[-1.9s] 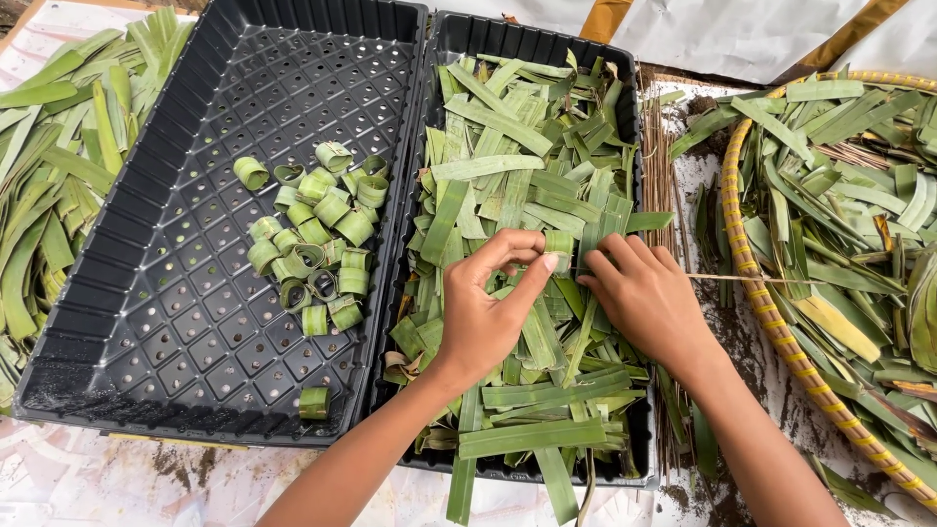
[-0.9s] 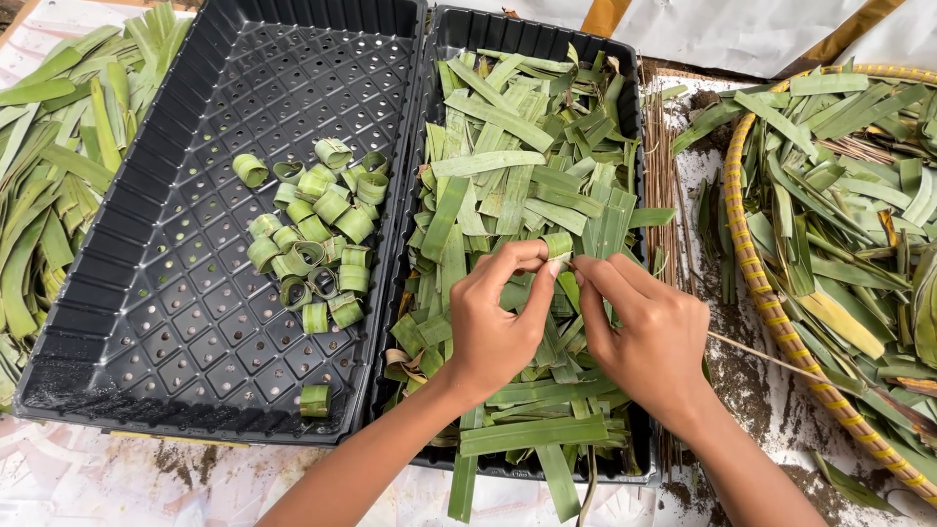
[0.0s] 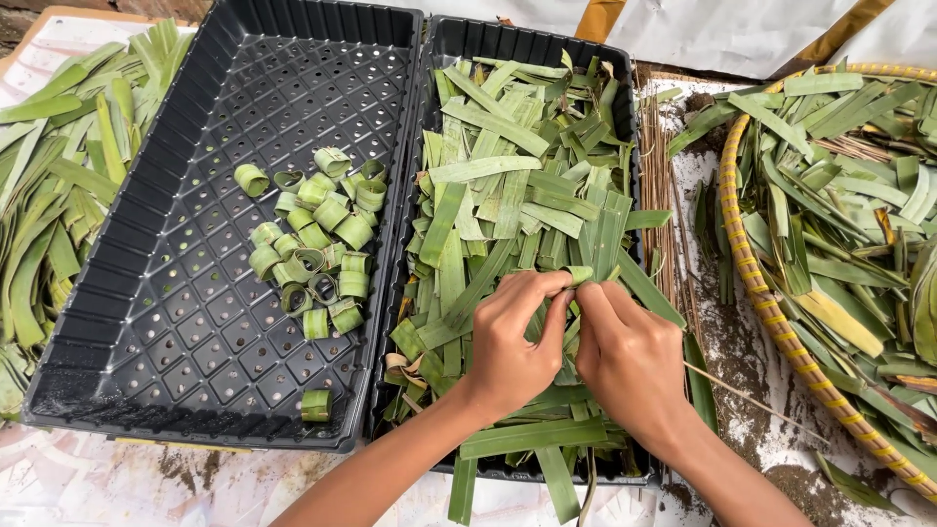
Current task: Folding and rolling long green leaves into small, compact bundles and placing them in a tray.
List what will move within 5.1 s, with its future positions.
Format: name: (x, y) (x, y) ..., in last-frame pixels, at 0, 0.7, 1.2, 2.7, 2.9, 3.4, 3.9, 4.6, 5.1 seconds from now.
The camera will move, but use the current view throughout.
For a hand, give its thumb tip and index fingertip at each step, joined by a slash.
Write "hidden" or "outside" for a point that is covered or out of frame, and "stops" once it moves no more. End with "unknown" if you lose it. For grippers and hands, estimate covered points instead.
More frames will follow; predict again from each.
small rolled green leaf: (578, 275) (581, 283) (579, 289) (576, 268) (587, 286) (589, 270) (591, 276) (511, 222) (481, 273)
thin brown stick: (703, 375) (734, 352) hidden (708, 338) (692, 326) (656, 301) (625, 279) (659, 304) (689, 280)
left hand: (563, 291)/(581, 284) (571, 282)/(584, 280) (570, 286)/(587, 288) (563, 286)/(575, 288) (575, 295)/(592, 291) (573, 284)/(580, 277) (574, 288)/(582, 282) (500, 233)/(513, 240) (454, 255)/(452, 255)
right hand: (596, 296)/(580, 311) (604, 290)/(592, 307) (602, 297)/(591, 314) (597, 279)/(583, 302) (619, 283)/(602, 289) (602, 280)/(597, 289) (605, 284)/(598, 296) (551, 276)/(542, 279) (484, 277)/(464, 263)

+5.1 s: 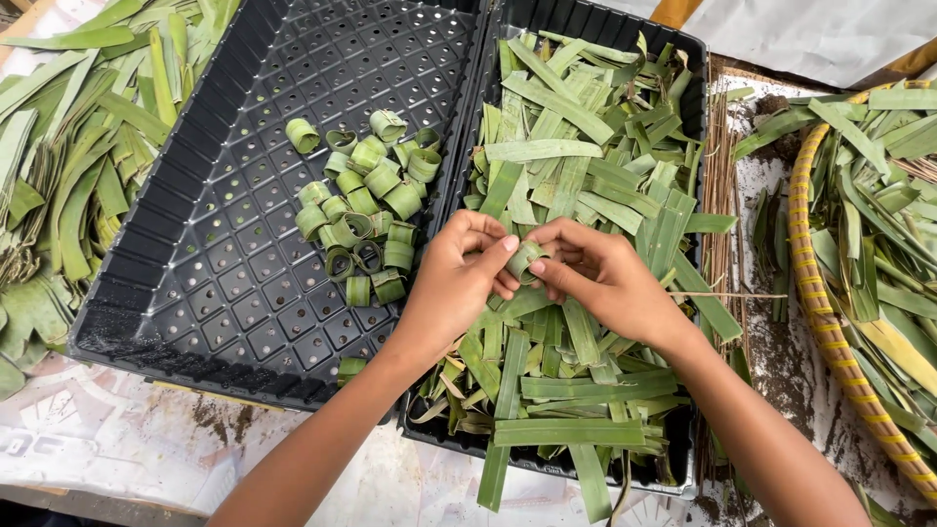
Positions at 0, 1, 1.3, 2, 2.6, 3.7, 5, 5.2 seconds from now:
small rolled green leaf: (526, 261) (379, 210) stops
green leaf strip: hidden hidden (604, 250) (604, 250) (606, 267) (609, 300) (610, 253) (607, 250)
left hand: (509, 239)/(505, 238) (525, 269)/(529, 260) (560, 271)/(555, 251) (586, 264)/(585, 236) (618, 256)/(593, 224) (627, 272)/(626, 271) (599, 259)/(613, 252) (591, 260)/(608, 248)
right hand: (539, 265)/(519, 249) (614, 245)/(604, 235) (612, 272)/(612, 231) (618, 247)/(629, 208) (619, 276)/(625, 224) (643, 264)/(649, 251) (631, 245)/(627, 226) (619, 256)/(620, 233)

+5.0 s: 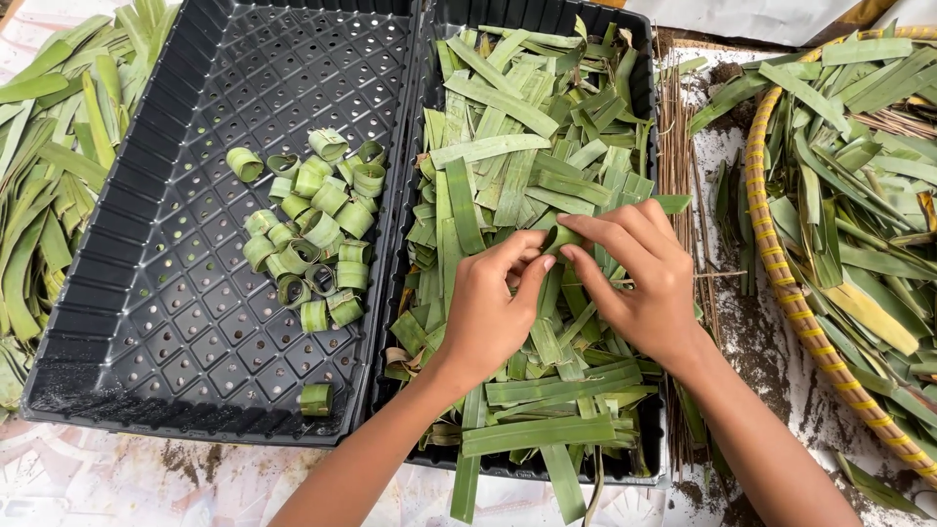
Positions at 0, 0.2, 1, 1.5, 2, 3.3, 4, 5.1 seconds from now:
thin brown stick: (700, 275) (700, 275) (700, 275) (700, 275) (700, 275) (710, 329) (711, 319) (704, 306)
green leaf strip: (558, 249) (555, 245) (549, 262) (569, 261) (576, 262) (547, 247) (562, 244) (560, 260)
left hand: (543, 258)/(555, 249) (536, 258)/(551, 245) (529, 258)/(552, 228) (545, 262)/(573, 233) (581, 269)/(576, 257) (545, 260)/(548, 254) (541, 252)/(560, 247) (556, 263)/(566, 265)
right hand: (568, 241)/(560, 222) (559, 253)/(555, 230) (548, 296)/(570, 268) (573, 251)/(579, 272) (588, 246)/(584, 268) (581, 275)/(563, 289) (585, 257)/(572, 273) (578, 265)/(566, 282)

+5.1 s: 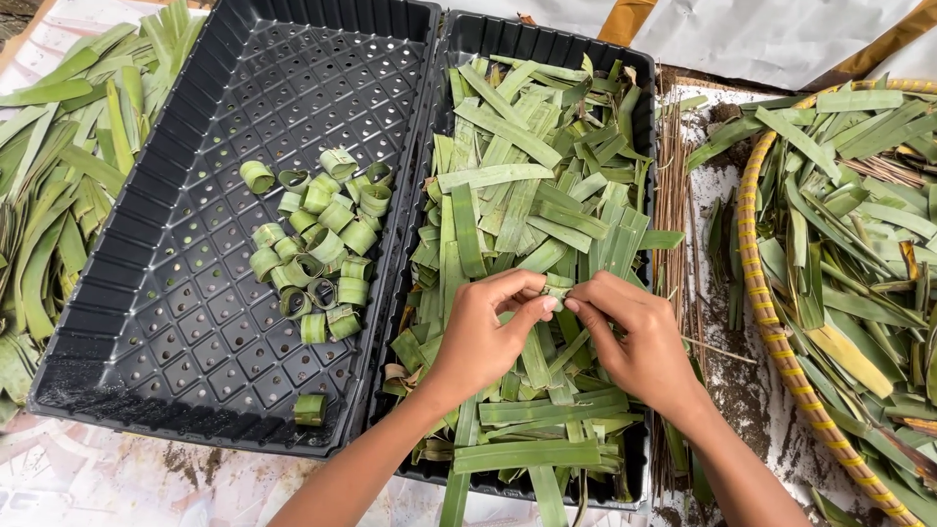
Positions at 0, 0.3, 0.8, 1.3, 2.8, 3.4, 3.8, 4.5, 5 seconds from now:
thin brown stick: (691, 341) (686, 345) (681, 355) (693, 321) (674, 305) stops
green leaf strip: (556, 290) (554, 293) (555, 290) (554, 287) (552, 300) (444, 311) (386, 280) (282, 224) (282, 224)
left hand: (551, 296)/(561, 298) (550, 303)/(547, 311) (548, 304)/(548, 316) (543, 294)/(555, 292) (537, 291)/(543, 304) (367, 303)/(391, 294) (325, 337)/(346, 335) (505, 292)/(513, 278) (530, 301)/(530, 292)
right hand: (572, 297)/(560, 313) (566, 302)/(556, 318) (569, 298)/(568, 323) (576, 301)/(574, 315) (569, 309)/(553, 297) (445, 325)/(448, 324) (350, 280)/(343, 243) (543, 289)/(530, 270) (547, 283)/(535, 291)

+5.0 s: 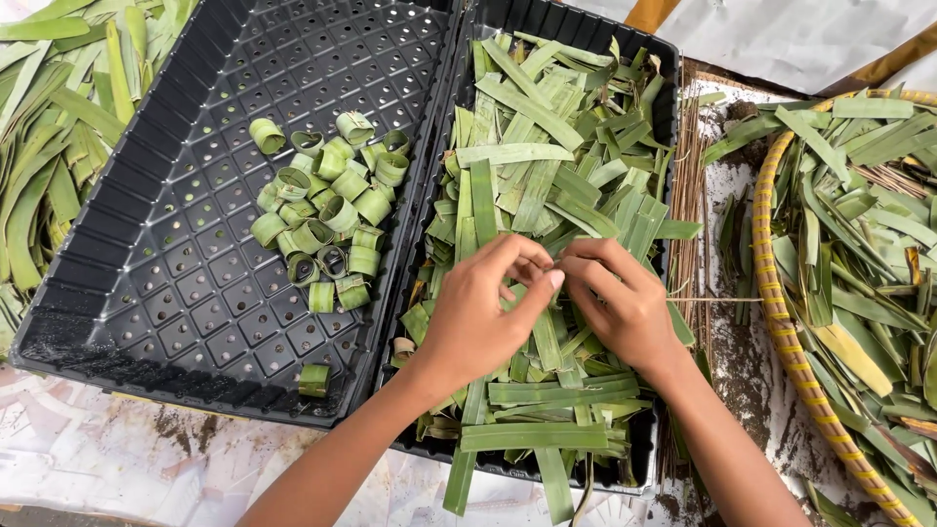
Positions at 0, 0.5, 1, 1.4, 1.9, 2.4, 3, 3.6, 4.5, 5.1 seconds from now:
green leaf strip: (558, 272) (553, 297) (554, 313) (555, 325) (568, 310) (562, 284) (554, 288) (550, 286) (574, 282) (573, 277)
left hand: (554, 279)/(553, 270) (568, 275)/(566, 274) (567, 284)/(568, 286) (565, 294)/(568, 300) (563, 280)/(571, 267) (554, 276)/(558, 244) (540, 269)/(555, 275) (538, 275)/(553, 251) (552, 283)/(574, 262) (570, 284)/(571, 281)
right hand: (566, 264)/(555, 271) (556, 330)/(557, 342) (589, 287)/(592, 250) (577, 289)/(577, 291) (587, 285)/(579, 297) (580, 275)/(580, 251) (575, 282)/(565, 273) (549, 315)/(553, 277) (566, 287)/(579, 302) (580, 271)/(580, 294)

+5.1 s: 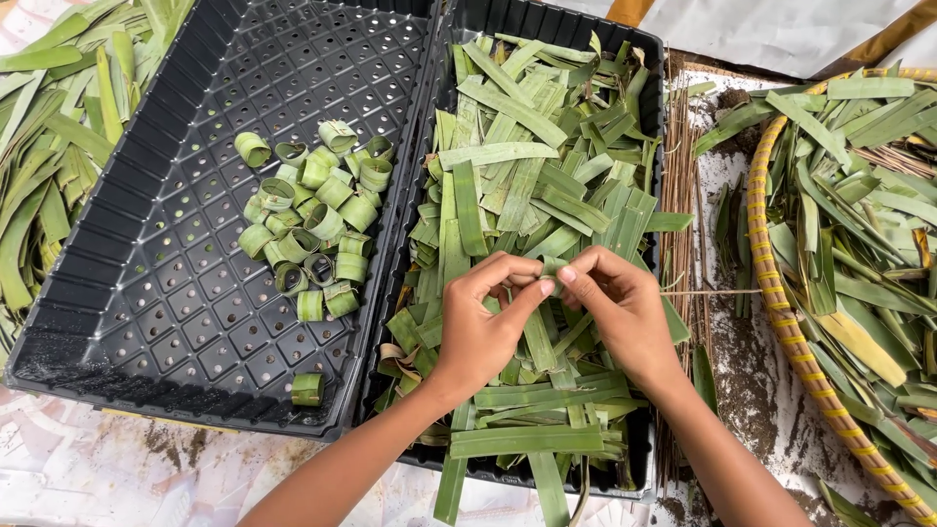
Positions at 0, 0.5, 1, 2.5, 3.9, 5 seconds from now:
thin brown stick: (675, 293) (689, 292) (685, 329) (697, 337) (705, 356) (701, 342)
green leaf strip: (553, 274) (526, 253) (537, 260) (543, 279) (550, 279) (553, 274)
left hand: (550, 281)/(551, 277) (523, 266)/(528, 258) (534, 275)/(534, 265) (529, 273)/(544, 268) (545, 287)/(551, 281) (547, 286)/(546, 275)
right hand: (561, 267)/(563, 291) (579, 274)/(578, 290) (570, 284)/(560, 302) (569, 281)/(555, 298) (566, 292)/(563, 299) (570, 278)/(563, 301)

